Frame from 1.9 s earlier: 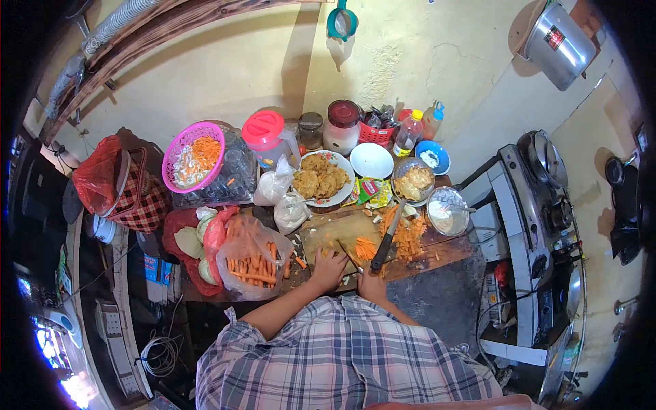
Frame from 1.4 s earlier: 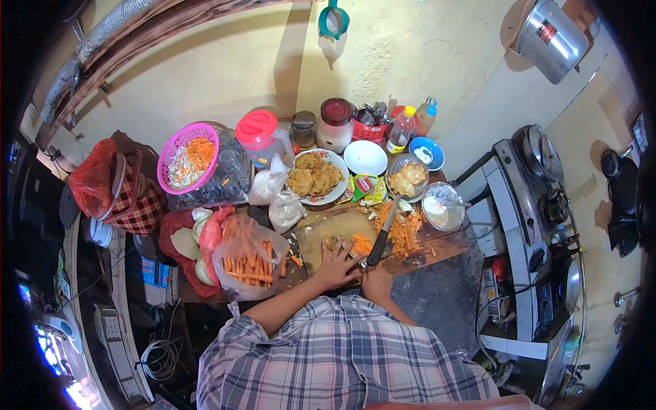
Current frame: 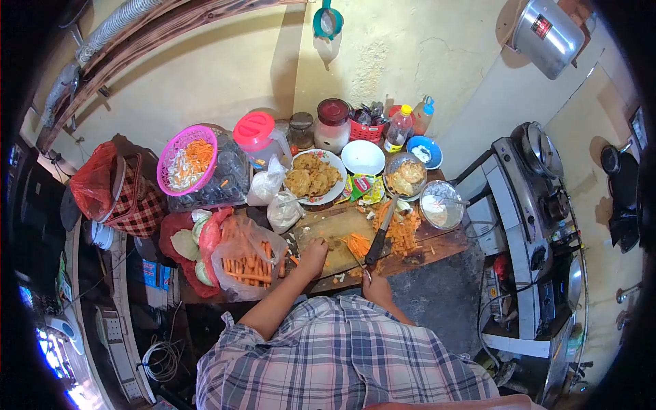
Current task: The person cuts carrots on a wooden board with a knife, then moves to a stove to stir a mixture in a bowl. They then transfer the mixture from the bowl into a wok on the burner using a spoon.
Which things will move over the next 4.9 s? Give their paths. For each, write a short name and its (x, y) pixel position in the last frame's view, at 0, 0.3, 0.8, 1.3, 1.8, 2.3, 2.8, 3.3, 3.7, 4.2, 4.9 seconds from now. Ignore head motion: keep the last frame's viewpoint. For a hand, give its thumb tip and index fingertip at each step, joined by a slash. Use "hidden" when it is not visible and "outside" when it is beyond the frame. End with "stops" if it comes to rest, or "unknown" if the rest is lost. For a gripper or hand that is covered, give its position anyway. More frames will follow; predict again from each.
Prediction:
small kitchen knife: (360, 264) (357, 270) (356, 264) (351, 262) (350, 262) (349, 261) stops
carrot slice: (324, 242) (327, 249) (341, 253) stops
left hand: (324, 251)/(325, 248) (323, 248)/(324, 244) (340, 256)/(341, 253) (339, 257)/(339, 255) stops
right hand: (365, 275)/(370, 277) (363, 284)/(368, 284) (361, 274)/(365, 274) (356, 272)/(361, 273) (355, 272)/(361, 273) (353, 271)/(359, 272) stops

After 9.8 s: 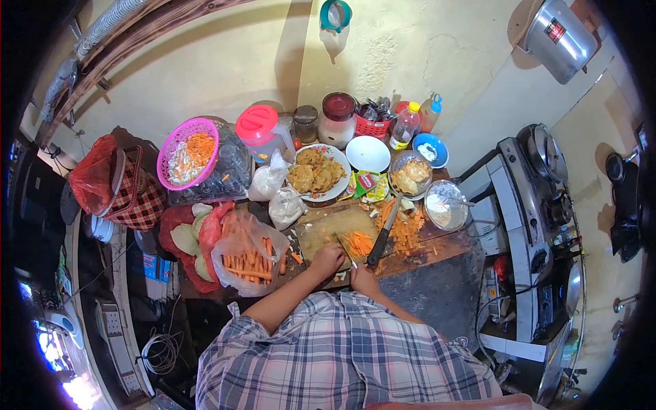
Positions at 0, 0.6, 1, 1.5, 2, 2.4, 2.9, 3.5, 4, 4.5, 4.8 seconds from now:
left hand: (343, 256)/(341, 255) (343, 257)/(341, 255) (342, 257)/(340, 256) (343, 258)/(337, 255) (327, 243)/(326, 240) (335, 254)/(334, 252) (336, 254)/(334, 251) (336, 253)/(332, 251) (335, 253)/(331, 252) (347, 246)/(345, 242) (323, 235)/(323, 231)

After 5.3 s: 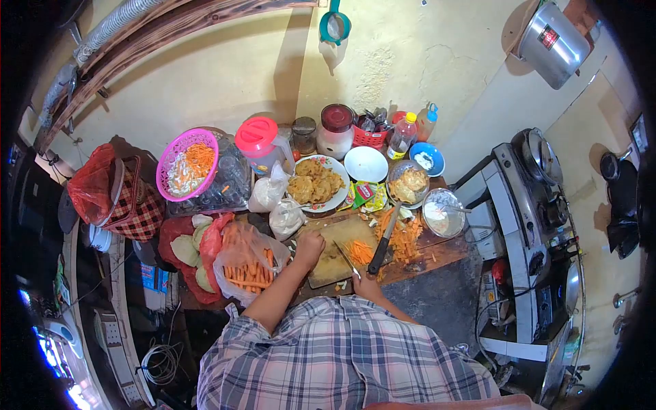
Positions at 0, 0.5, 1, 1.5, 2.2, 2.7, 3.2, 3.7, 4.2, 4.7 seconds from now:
small kitchen knife: (351, 264) (352, 265) (351, 266) (343, 267) (367, 267) (378, 269) (384, 267) (379, 258) (374, 255) (374, 254)
bunch of cut carrot sticks: (361, 252) (361, 252) (361, 252) (361, 252) (361, 252) (366, 253) (353, 256) (325, 213) (192, 149) (200, 156)
left hand: (323, 243)/(321, 242) (325, 247)/(322, 248) (328, 257)/(327, 255) (336, 261)/(334, 260) (350, 259)/(348, 257) (370, 265)/(369, 240) (356, 259)/(354, 253) (335, 211)/(334, 216) (196, 141)/(190, 150) (185, 129)/(181, 128)
right hand: (354, 274)/(359, 275) (355, 274)/(359, 275) (353, 276)/(358, 275) (347, 279)/(354, 279) (370, 275)/(373, 275) (376, 276)/(378, 279) (384, 275)/(386, 279) (376, 270)/(378, 271) stops

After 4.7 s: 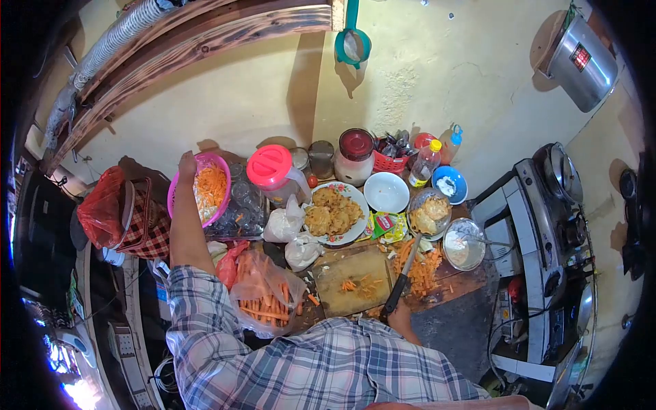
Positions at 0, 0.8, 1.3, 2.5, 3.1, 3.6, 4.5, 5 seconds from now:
small kitchen knife: (392, 287) (378, 293) (387, 288) (382, 275) (382, 276) (382, 276) hidden hidden
small handful of carrot sticks: (348, 285) (348, 285) (364, 287) (277, 232) hidden hidden hidden hidden
steel bowl of batter: (464, 245) (464, 245) (464, 245) (464, 245) (464, 245) (496, 272) (551, 353) (578, 323)
metal spoon: (476, 241) (476, 241) (476, 241) (476, 241) (476, 241) (510, 265) (556, 352) (589, 327)
left hand: (195, 153)/(192, 150) (339, 283)/(340, 275) (361, 289)/(363, 273) (287, 235)/(285, 232) (200, 184)/(189, 160) (425, 291)/(426, 264) (545, 340)/(541, 342) (576, 309)/(570, 310)
right hand: (392, 304)/(392, 303) (382, 311)/(386, 307) (389, 306)/(392, 306) (388, 301)/(395, 289) (459, 262)/(461, 264) (490, 291)/(488, 287) (563, 361)/(570, 353) (580, 339)/(580, 339)

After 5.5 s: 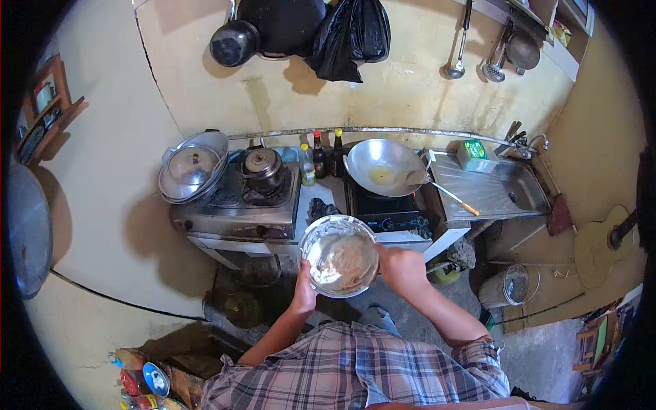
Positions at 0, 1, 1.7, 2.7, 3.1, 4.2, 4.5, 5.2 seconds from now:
steel bowl of batter: (339, 256) (404, 185) (399, 185) (383, 177) (365, 189) (363, 199) (363, 202) (379, 187)
metal spoon: (359, 244) (431, 177) (407, 191) (412, 155) (395, 160) (393, 171) (392, 170) (412, 150)
left hand: (302, 259)/(320, 251) (378, 201)/(377, 195) (379, 199)/(366, 197) (369, 188)/(354, 195) (350, 201)/(340, 208) (348, 214)/(336, 219) (347, 218)/(339, 224) (360, 201)/(355, 203)
right hand: (381, 259)/(382, 257) (438, 182)/(435, 181) (415, 194)/(409, 199) (421, 153)/(417, 157) (401, 157)/(400, 161) (396, 167)/(397, 167) (396, 164)/(397, 165) (426, 153)/(420, 153)

